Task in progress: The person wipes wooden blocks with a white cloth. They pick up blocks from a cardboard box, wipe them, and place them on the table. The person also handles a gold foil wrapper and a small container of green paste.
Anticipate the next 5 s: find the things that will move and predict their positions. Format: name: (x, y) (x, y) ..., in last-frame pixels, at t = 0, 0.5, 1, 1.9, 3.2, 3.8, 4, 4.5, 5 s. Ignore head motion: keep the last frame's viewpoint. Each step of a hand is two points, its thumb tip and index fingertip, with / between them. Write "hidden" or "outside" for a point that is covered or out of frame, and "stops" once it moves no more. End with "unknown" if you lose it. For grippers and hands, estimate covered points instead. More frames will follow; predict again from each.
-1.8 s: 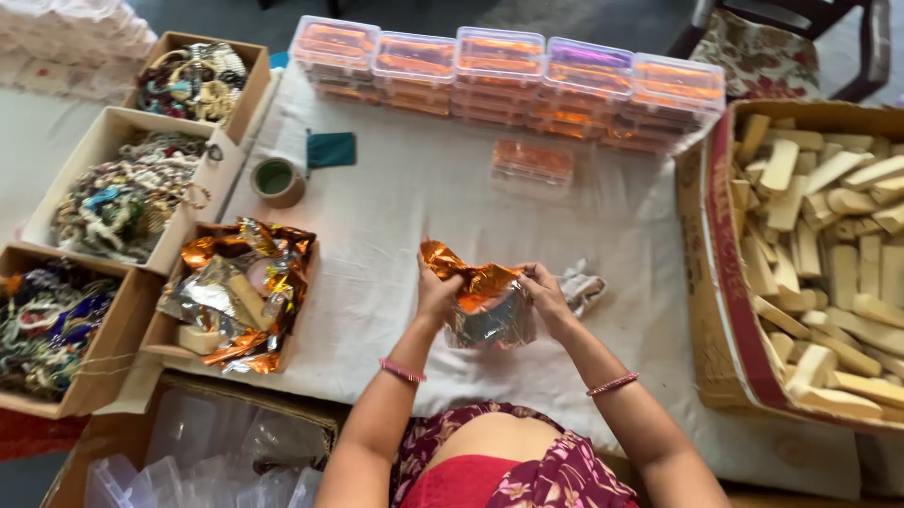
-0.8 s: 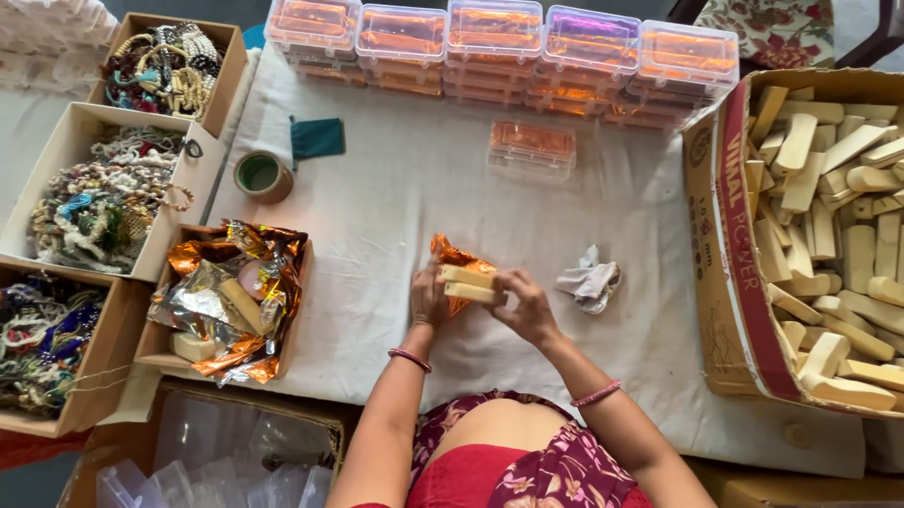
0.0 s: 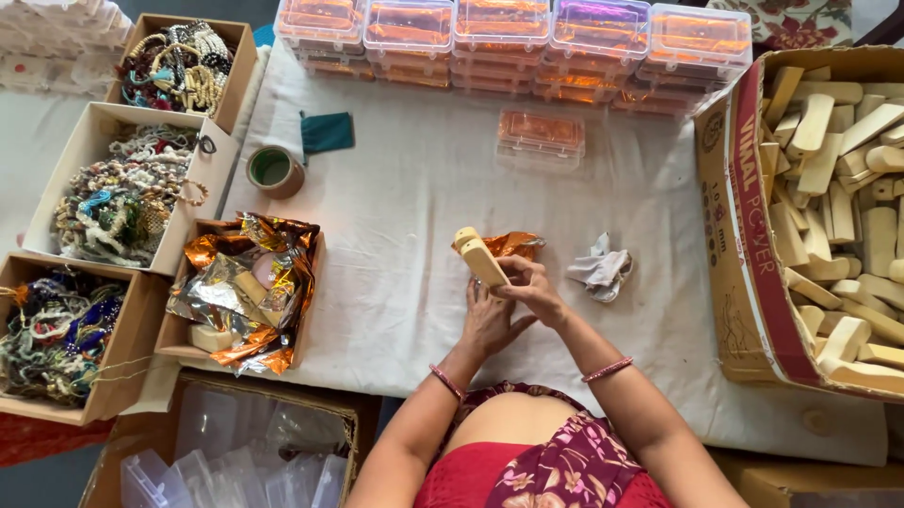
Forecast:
orange-gold foil wrapper: (508, 248) (492, 278) (504, 264) (521, 262) (509, 251) (507, 252) (506, 253) (507, 245) (511, 245)
pair of wooden blocks: (480, 260) (490, 247) (515, 260) (488, 269) (515, 283) (519, 277) stops
left hand: (533, 321)/(518, 281) (498, 288)/(491, 285) (511, 299)/(489, 260) (520, 309)/(514, 282) (504, 317)/(492, 247) (508, 297)/(503, 261) (506, 296)/(501, 262) (512, 291)/(503, 264) (495, 287)/(491, 283)
right hand: (499, 288)/(492, 261) (501, 281)/(503, 253) (526, 279)/(532, 264) (503, 280)/(500, 260) (529, 299)/(520, 261) (538, 315)/(541, 296) (534, 322)/(541, 294) (540, 286)/(542, 277) (543, 281)/(546, 275)

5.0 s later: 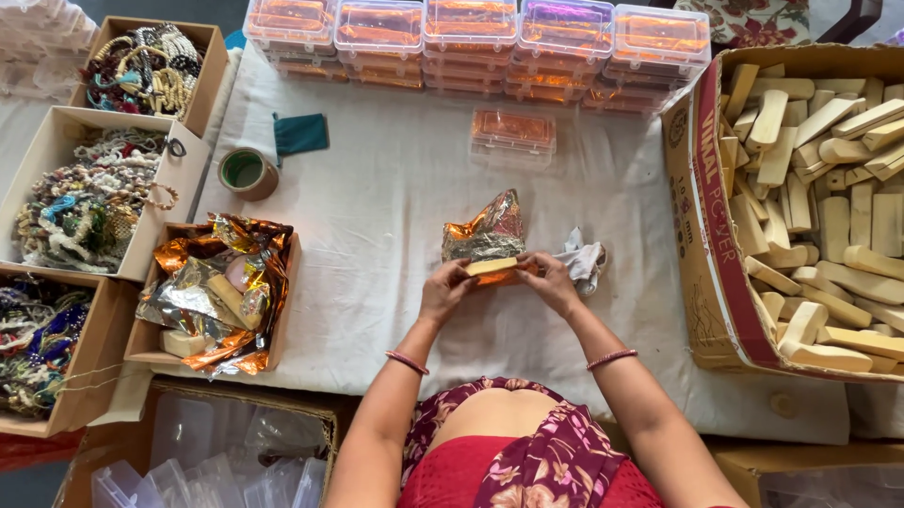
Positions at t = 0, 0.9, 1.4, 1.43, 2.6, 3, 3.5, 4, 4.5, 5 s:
orange-gold foil wrapper: (486, 238) (488, 243) (486, 241) (486, 240) (479, 230) (472, 223) (478, 226) (484, 232) (483, 228) (488, 223)
left hand: (472, 281)/(467, 277) (473, 268)/(474, 261) (472, 267)/(475, 258) (471, 266)/(474, 258) (480, 277)/(482, 267) (480, 275)/(480, 260) (481, 253)/(481, 250) (483, 277)/(482, 249) (480, 273)/(478, 241) (486, 263)/(472, 213)
right hand: (518, 273)/(522, 267) (522, 256)/(523, 254) (500, 287)/(496, 267) (501, 286)/(496, 267) (481, 242)/(472, 233) (472, 232)/(469, 216) (502, 268)/(497, 253) (504, 246)/(494, 232) (503, 262)/(488, 245) (497, 242)/(483, 227)

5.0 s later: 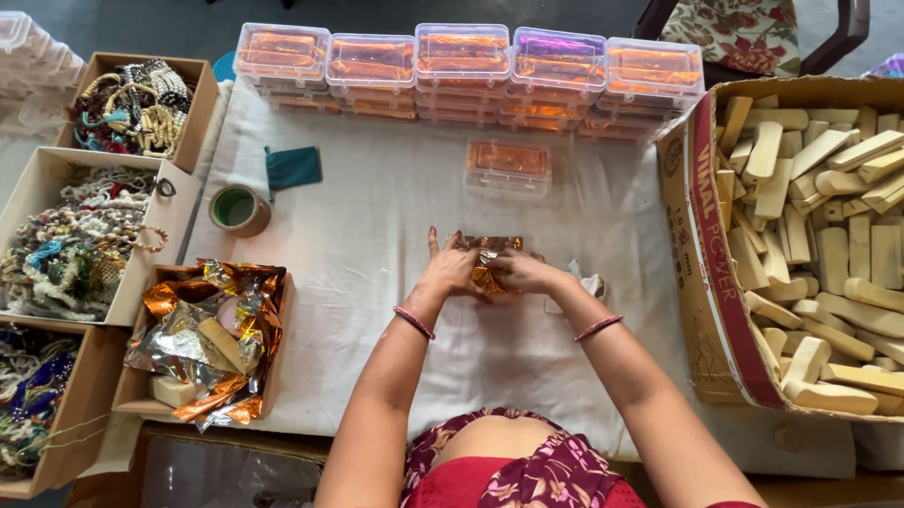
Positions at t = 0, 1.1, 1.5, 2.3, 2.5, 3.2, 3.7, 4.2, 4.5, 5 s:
orange-gold foil wrapper: (490, 260) (491, 257) (488, 259) (490, 264) (487, 267) (476, 275) (475, 267) (496, 283) (519, 273) (526, 215)
left hand: (489, 302)/(474, 250) (475, 257)/(468, 255) (485, 275)/(481, 266) (475, 268)/(475, 259) (472, 269)/(461, 249) (461, 270)/(468, 265) (452, 306)/(442, 286) (480, 284)/(488, 272) (509, 271)/(512, 253) (495, 131)/(500, 133)
right hand: (500, 278)/(485, 263) (504, 282)/(491, 268) (501, 290)/(494, 270) (499, 266)/(498, 256) (501, 269)/(493, 254) (499, 289)/(493, 270) (507, 280)/(499, 266) (516, 287)/(511, 274) (539, 286)/(538, 265) (554, 229)/(556, 210)

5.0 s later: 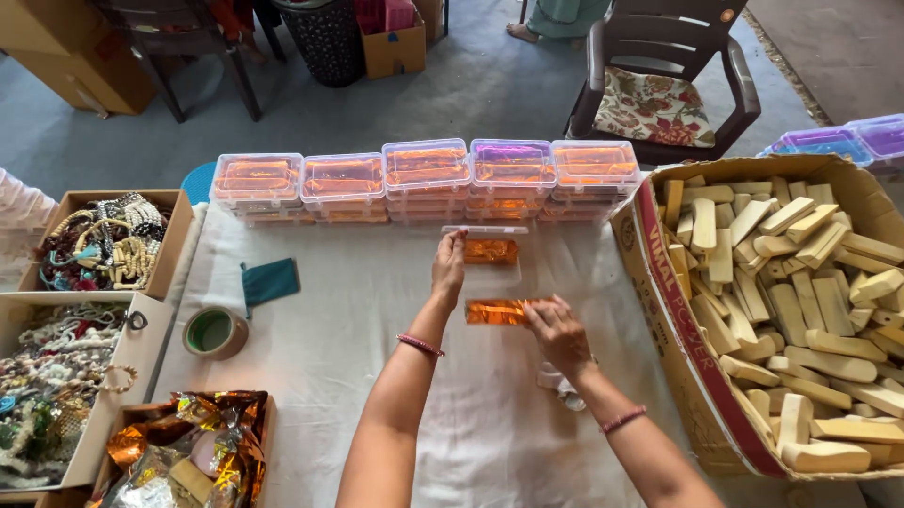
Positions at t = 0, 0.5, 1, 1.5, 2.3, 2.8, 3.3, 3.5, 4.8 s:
orange-gold foil wrapper: (499, 312) (483, 264) (481, 270) (481, 266) (454, 287) (331, 210) (339, 162) (338, 164) hidden
clear plastic lidded box: (487, 255) (487, 255) (485, 259) (481, 255) (453, 280) (329, 202) (339, 160) (338, 160) (326, 156)
left hand: (458, 234)/(464, 234) (471, 268)/(468, 259) (467, 263)/(466, 257) (450, 272)/(430, 245) (452, 305)/(420, 315) (348, 218)/(296, 236) (353, 168)/(307, 189) (365, 177)/(328, 194) (467, 396)/(470, 382)
right hand: (528, 323)/(527, 305) (494, 265)/(486, 248) (490, 262)/(491, 252) (517, 266)/(532, 247) (485, 302)/(486, 294) (448, 357)/(443, 329) (447, 356)/(446, 334) (448, 355)/(447, 333) (751, 235)/(760, 215)

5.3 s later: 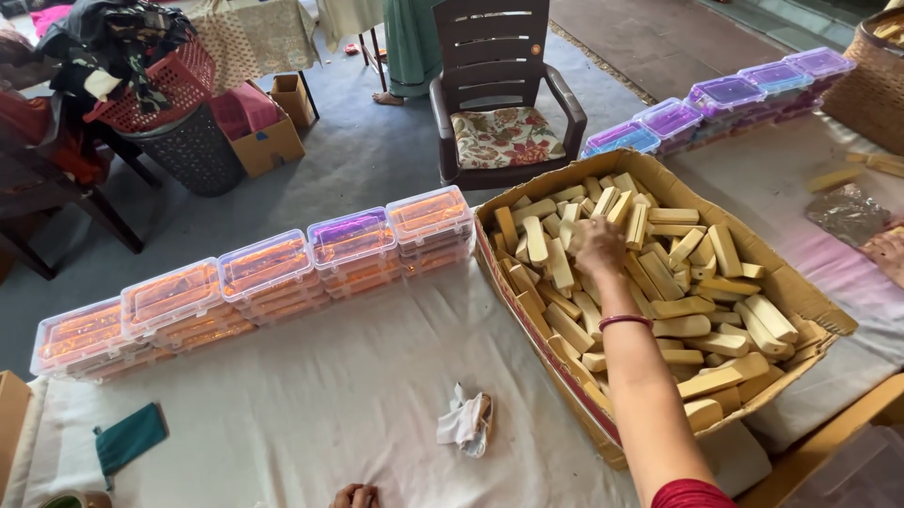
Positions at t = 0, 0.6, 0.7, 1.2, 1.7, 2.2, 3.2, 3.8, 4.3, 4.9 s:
pale wooden block: hidden hidden hidden hidden hidden (369, 476) (333, 477) outside (355, 468) (344, 479)
pale wooden block: hidden hidden hidden hidden hidden (346, 493) outside outside outside outside
left hand: (369, 474)/(365, 470) (368, 492)/(360, 477) (371, 507)/(363, 484) outside/(362, 506) outside/(351, 506) (356, 472)/(362, 455) (330, 492)/(323, 462) outside/(298, 493) (359, 479)/(353, 461) (344, 502)/(332, 474)
right hand: (574, 242)/(576, 224) (573, 290)/(566, 278) (574, 301)/(562, 279) (579, 308)/(597, 301) (569, 353)/(568, 325) (371, 448)/(374, 433) outside/(384, 480) (384, 459)/(390, 433) (369, 493)/(373, 465) (392, 477)/(384, 453)

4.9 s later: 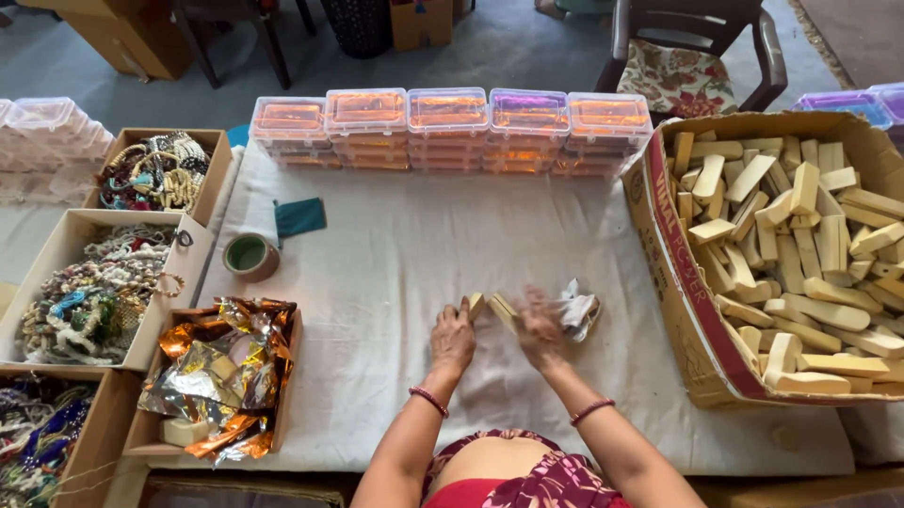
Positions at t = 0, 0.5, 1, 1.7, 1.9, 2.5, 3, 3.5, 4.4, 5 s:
white cloth: (576, 309) (467, 324) (480, 302) (476, 313) (490, 289) (487, 302) (484, 294) (493, 295) (473, 328) (477, 305)
pale wooden block: (473, 305) (478, 306) (466, 332) (470, 316) (471, 312) (474, 321) (477, 330) (473, 323) (467, 304) hidden
left hand: (469, 322)/(464, 297) (453, 303)/(478, 310) (440, 301)/(471, 316) (448, 297)/(468, 317) (475, 308)/(477, 307) (477, 315)/(487, 303) (474, 310)/(487, 319) (470, 302)/(481, 302) (442, 298)/(471, 297) (443, 296)/(485, 292)
right hand: (516, 317)/(515, 297) (483, 342)/(474, 318) (480, 330)/(468, 306) (477, 333)/(464, 313) (493, 313)/(484, 298) (474, 340)/(470, 308) (478, 297)/(479, 286) (497, 283)/(495, 282) (473, 347)/(462, 321) (469, 347)/(463, 316)

